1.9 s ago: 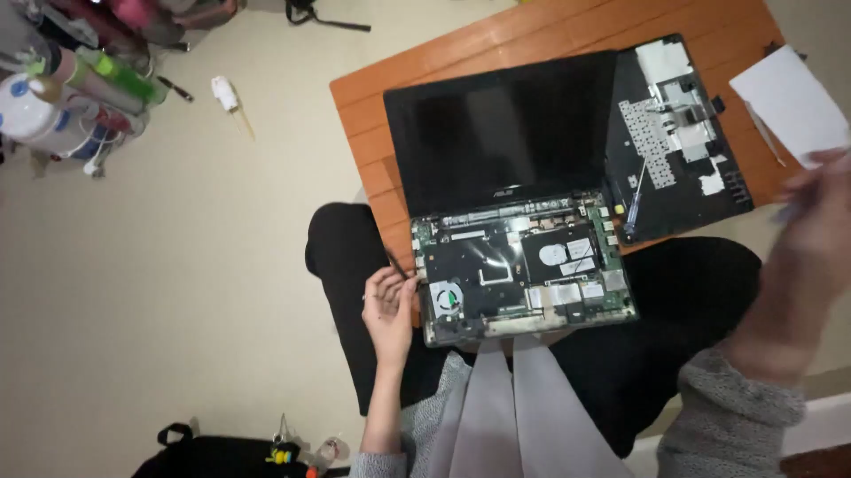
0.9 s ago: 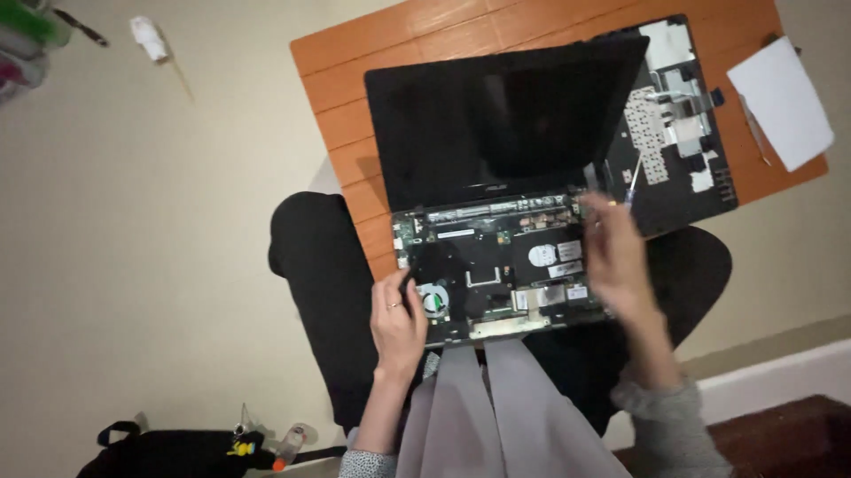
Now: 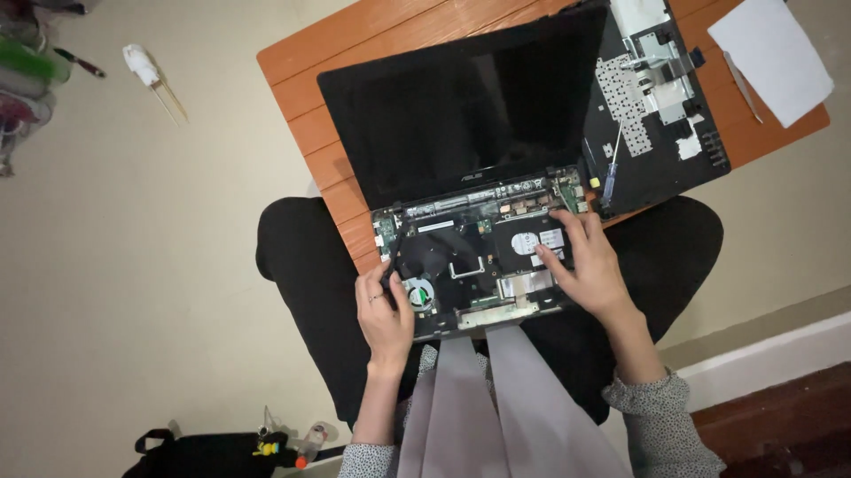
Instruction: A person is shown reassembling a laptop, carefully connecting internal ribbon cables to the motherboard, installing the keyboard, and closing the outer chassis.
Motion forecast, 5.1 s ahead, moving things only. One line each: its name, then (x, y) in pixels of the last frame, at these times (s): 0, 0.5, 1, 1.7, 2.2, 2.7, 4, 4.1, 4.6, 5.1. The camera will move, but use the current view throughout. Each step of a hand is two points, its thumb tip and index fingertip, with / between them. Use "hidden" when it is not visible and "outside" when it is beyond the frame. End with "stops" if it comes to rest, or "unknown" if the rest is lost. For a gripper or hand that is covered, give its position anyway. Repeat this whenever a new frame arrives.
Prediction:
black screwdriver with blue cap: (392, 263) (366, 266) (299, 223) (331, 224) (335, 204) (346, 195) (367, 220) stops
screwdriver with translucent purple handle: (569, 207) hidden hidden (576, 220) (564, 231) (553, 230) stops
left hand: (395, 276)/(391, 263) (376, 274)/(373, 261) (317, 220)/(314, 216) (336, 223)/(335, 220) (352, 221)/(345, 213) (347, 219)/(337, 205) (410, 309)/(369, 259) (412, 309)/(371, 258) (405, 304)/(387, 292) (425, 302)/(397, 280)
right hand: (539, 252)/(552, 213) (556, 243)/(556, 217) (562, 240)/(551, 230) (545, 236)/(548, 231) (561, 239)/(556, 215) (566, 236)/(568, 212) (564, 235)/(564, 216) stops

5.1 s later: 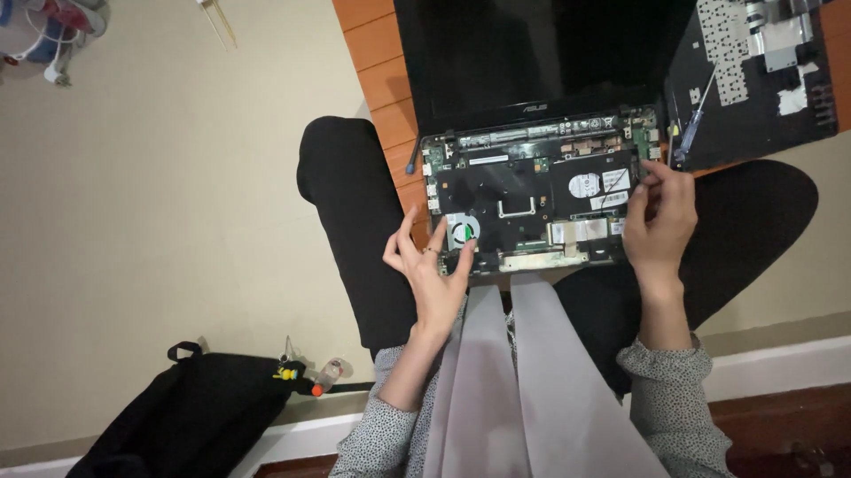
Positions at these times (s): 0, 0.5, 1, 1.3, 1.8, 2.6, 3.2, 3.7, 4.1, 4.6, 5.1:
open black ASUS laptop: (537, 130) (538, 126) (540, 124) (539, 123) (528, 113) (562, 173) (548, 177) (541, 144) (545, 134) (550, 124) (545, 123)
screwdriver with translucent purple handle: (630, 174) (631, 169) (634, 166) (635, 165) hidden hidden hidden hidden hidden (646, 157) (639, 155)
left hand: (475, 241)/(449, 216) (462, 241)/(451, 220) (462, 237)/(448, 217) (462, 238)/(450, 218) (444, 204)/(413, 183) (380, 83)/(420, 101) (420, 7)/(409, 12) (402, 25)/(403, 15) (457, 219)/(457, 209) (482, 209)/(487, 199) (479, 209)/(486, 199)
right hand: (642, 186)/(641, 164) (645, 188)/(646, 161) (645, 187)/(649, 159) (647, 184)/(650, 157) (642, 178)/(650, 153) (626, 182)/(652, 162) (628, 182)/(656, 145) (630, 169)/(656, 130) (634, 171)/(660, 139) (640, 164)/(665, 130) (638, 162)/(663, 129)

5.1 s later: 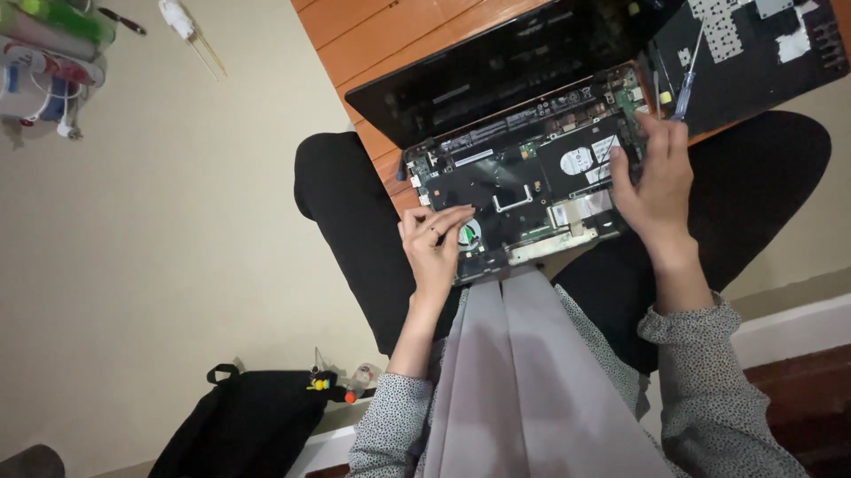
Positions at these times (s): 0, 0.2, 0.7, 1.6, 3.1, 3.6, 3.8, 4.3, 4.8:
screwdriver with translucent purple handle: (620, 143) (618, 144) (616, 148) (659, 156) (498, 205) (500, 206) (544, 199) (770, 74) (698, 70)
left hand: (467, 221)/(471, 211) (458, 216)/(468, 210) (457, 213)/(465, 207) (466, 218)/(466, 206) (453, 227)/(465, 214) (453, 226)/(466, 213) (456, 223)/(456, 205) (414, 189)/(408, 170) (409, 191)/(400, 197)
right hand: (619, 150)/(639, 114) (619, 148)/(640, 113) (616, 147)/(632, 111) (631, 185)/(704, 106) (481, 205)/(485, 208) (481, 206)/(485, 209) (517, 191)/(513, 189) (759, 96)/(774, 119) (642, 134)/(646, 125)

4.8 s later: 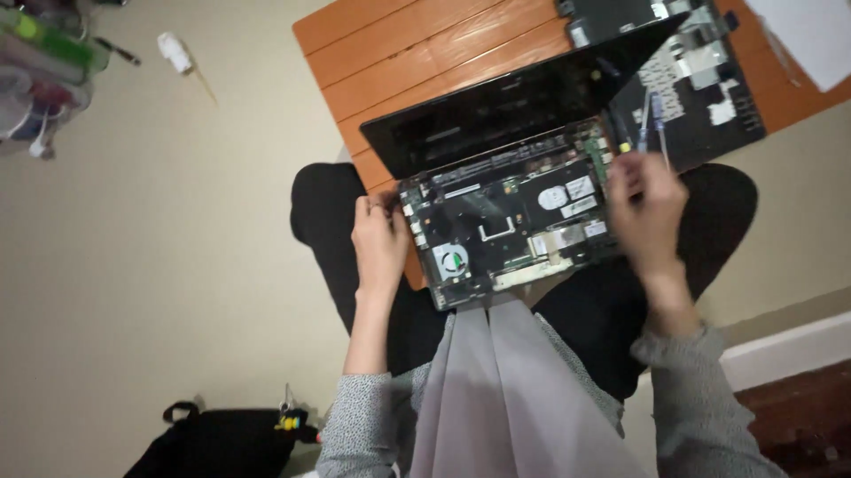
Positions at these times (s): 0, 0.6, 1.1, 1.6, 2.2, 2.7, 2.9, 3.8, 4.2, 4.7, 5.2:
black screwdriver with blue cap: hidden hidden (386, 274) (512, 238) (499, 226) (491, 224) (487, 226) (473, 230) stops
left hand: (403, 209)/(394, 214) (401, 215)/(388, 205) (382, 295)/(377, 281) (461, 305)/(439, 285) (458, 242)/(457, 238) (456, 240)/(458, 236) (457, 241)/(457, 236) (450, 236)/(449, 200) (460, 235)/(461, 217) (458, 237)/(462, 222) (459, 232)/(461, 224)
right hand: (612, 169)/(615, 162) (515, 223)/(512, 214) (479, 257)/(475, 241) (494, 235)/(499, 229) (481, 233)/(489, 223) (476, 231)/(478, 222) (473, 232)/(472, 222) (471, 239)/(465, 230) (460, 234)/(465, 226) (463, 234)/(460, 227) (458, 233)/(467, 229)

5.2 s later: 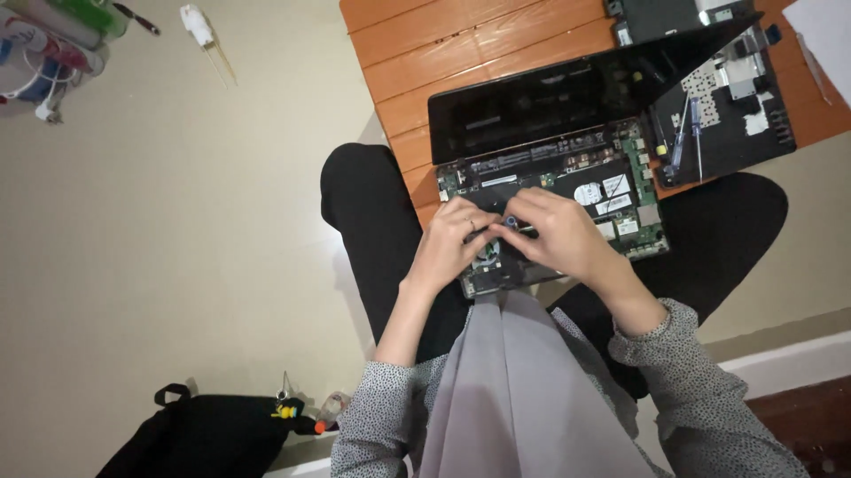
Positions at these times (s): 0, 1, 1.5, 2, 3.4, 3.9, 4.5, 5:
left hand: (496, 229)/(498, 222) (494, 226)/(498, 211) (494, 230)/(495, 211) (494, 235)/(497, 212) (496, 228)/(496, 208) (492, 227)/(496, 209) (493, 227)/(495, 201) (489, 225)/(498, 199)

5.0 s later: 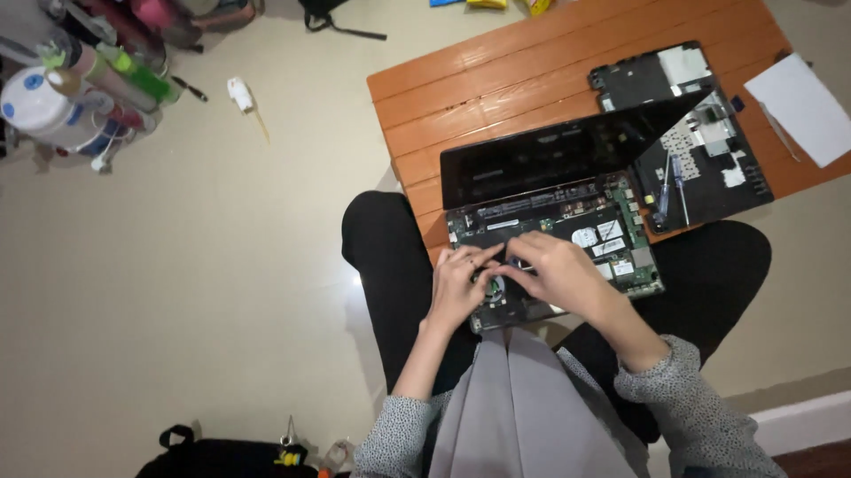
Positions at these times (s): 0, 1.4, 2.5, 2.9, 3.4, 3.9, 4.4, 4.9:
black screwdriver with blue cap: (516, 262) (516, 262) (558, 271) (549, 275) (545, 274) stops
left hand: (492, 269)/(500, 245) (459, 258)/(461, 236) (490, 268)/(493, 254) (497, 269)/(493, 265) (498, 266)/(497, 264) (496, 269)/(494, 271) (490, 273)/(490, 275) (488, 266)/(487, 270)
right hand: (506, 272)/(514, 262) (504, 273)/(498, 264) (528, 267)/(529, 263) (524, 267)/(526, 265) (522, 266)/(525, 263) (520, 270)/(521, 267) (518, 275)/(521, 263) (519, 262)/(523, 261)

